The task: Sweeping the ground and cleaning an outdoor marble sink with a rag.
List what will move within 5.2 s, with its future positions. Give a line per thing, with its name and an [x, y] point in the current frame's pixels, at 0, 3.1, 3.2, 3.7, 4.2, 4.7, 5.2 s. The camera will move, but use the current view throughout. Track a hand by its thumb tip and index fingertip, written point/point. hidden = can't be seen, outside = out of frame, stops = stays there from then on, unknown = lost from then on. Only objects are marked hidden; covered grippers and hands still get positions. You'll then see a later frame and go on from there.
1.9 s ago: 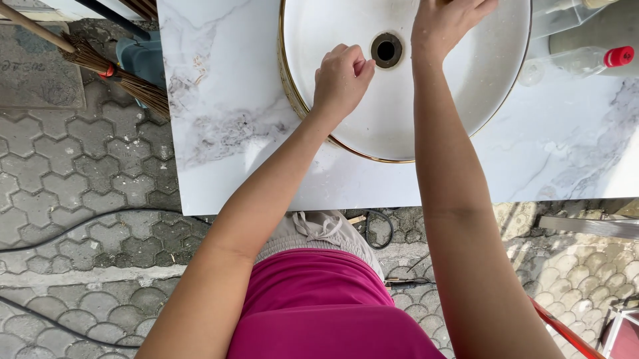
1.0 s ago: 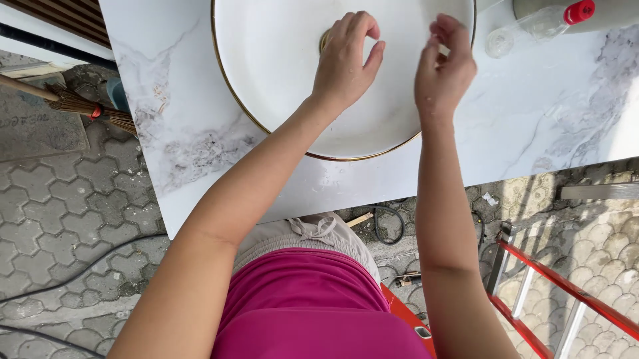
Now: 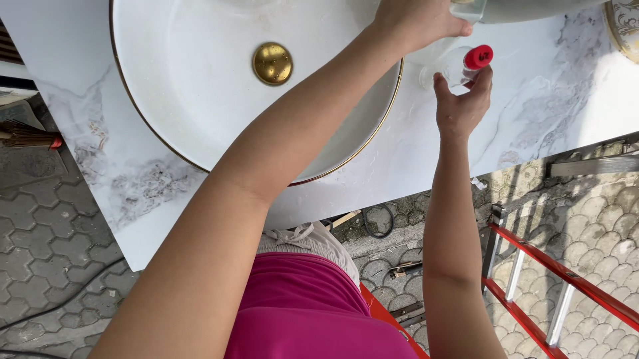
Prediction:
clear bottle with red cap: [456, 66] [142, 21] [140, 17] outside outside outside hidden
clear square soap dispenser: [467, 10] [76, 48] [57, 36] [57, 36] [57, 36] [57, 36] hidden
left hand: [467, 32]/[450, 9] [34, 52]/[2, 47] [41, 86]/outside [131, 214]/[128, 192] [160, 292]/[170, 276] [243, 287]/[254, 271] [327, 252]/[336, 233]
right hand: [435, 77]/[473, 65] [102, 57]/[113, 12] [111, 94]/[124, 40] [162, 237]/[187, 225] [177, 325]/[205, 330] [260, 318]/[284, 318] [360, 277]/[379, 273]

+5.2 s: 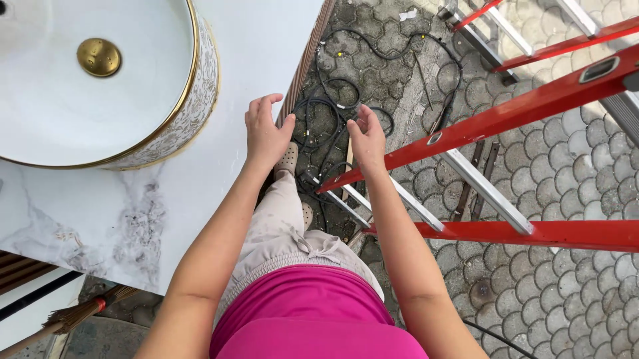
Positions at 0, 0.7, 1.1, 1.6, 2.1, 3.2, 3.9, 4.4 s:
left hand: [291, 120]/[280, 100] outside outside outside outside [285, 55]/[270, 63] outside outside
right hand: [350, 121]/[364, 105] outside outside outside outside outside outside outside

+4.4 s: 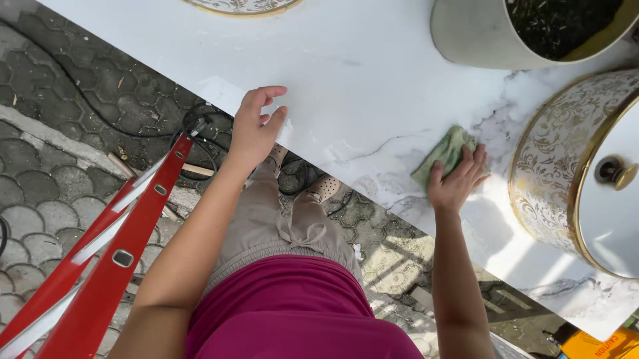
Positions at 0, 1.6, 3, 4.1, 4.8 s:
green rag: [445, 158] hidden [397, 116] [627, 319] outside
left hand: [284, 110]/[282, 93] outside [361, 136]/[372, 126] [520, 292]/[534, 289] [551, 286]/[566, 278]

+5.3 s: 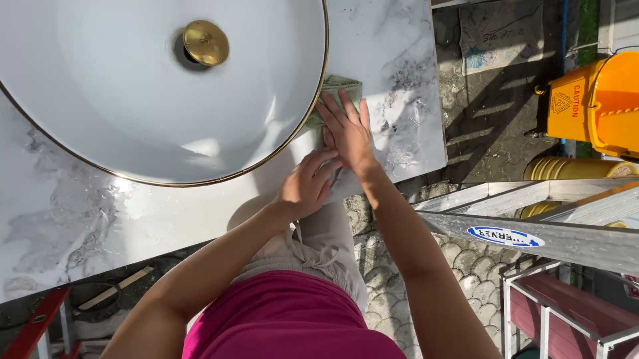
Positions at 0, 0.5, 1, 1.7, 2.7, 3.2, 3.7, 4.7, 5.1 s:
green rag: [337, 100] outside outside hidden [275, 110] [153, 88] [138, 73] outside [160, 6]
left hand: [328, 181]/[338, 162] [374, 105]/[366, 91] [373, 104]/[366, 91] [367, 108]/[364, 92] [234, 101]/[219, 84] [124, 23]/[125, 19] outside [166, 32]/outside outside
right hand: [327, 128]/[319, 103] outside outside [314, 9]/[306, 3] [295, 81]/[284, 63] unknown

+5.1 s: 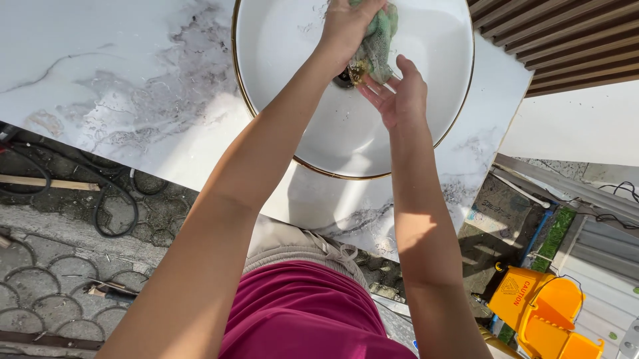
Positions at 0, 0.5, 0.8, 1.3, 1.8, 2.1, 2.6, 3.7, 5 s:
green rag: [376, 40] [356, 12] [351, 43] [372, 53] [347, 50] [352, 48] [353, 18] [345, 71] [312, 15]
gold drain stopper: [357, 73] [357, 73] [357, 73] [357, 73] [357, 73] [357, 73] [357, 73] hidden outside
left hand: outside/[378, 4] outside outside/[357, 26] [404, 26]/[404, 12] [345, 27]/[344, 14] [384, 4]/[376, 3] [352, 40]/[350, 11] [363, 20]/[367, 41] [383, 13]/outside
right hand: [389, 58]/[375, 65] outside outside/[375, 11] outside outside outside outside [367, 7]/[374, 33] [318, 65]/[344, 41]

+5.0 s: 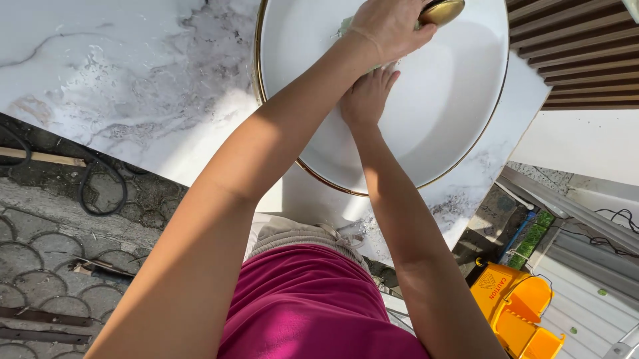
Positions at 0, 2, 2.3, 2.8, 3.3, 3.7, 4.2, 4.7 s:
green rag: [345, 28] [383, 19] [346, 22] [361, 50] [348, 41] [322, 38] [331, 58] [333, 107]
gold drain stopper: [441, 12] hidden [429, 31] outside [398, 5] [407, 20] [388, 0] [374, 77]
left hand: [423, 35]/[422, 13] [404, 18]/[386, 19] [415, 45]/[411, 25] outside outside [405, 30]/[393, 12] outside [368, 83]/[366, 56]
right hand: [343, 77]/[372, 54] [320, 56]/[329, 38] [371, 98]/[401, 74] [288, 104]/[286, 62] [302, 72]/[305, 38] [400, 72]/[430, 60] [293, 86]/[304, 55] [373, 96]/[392, 65]

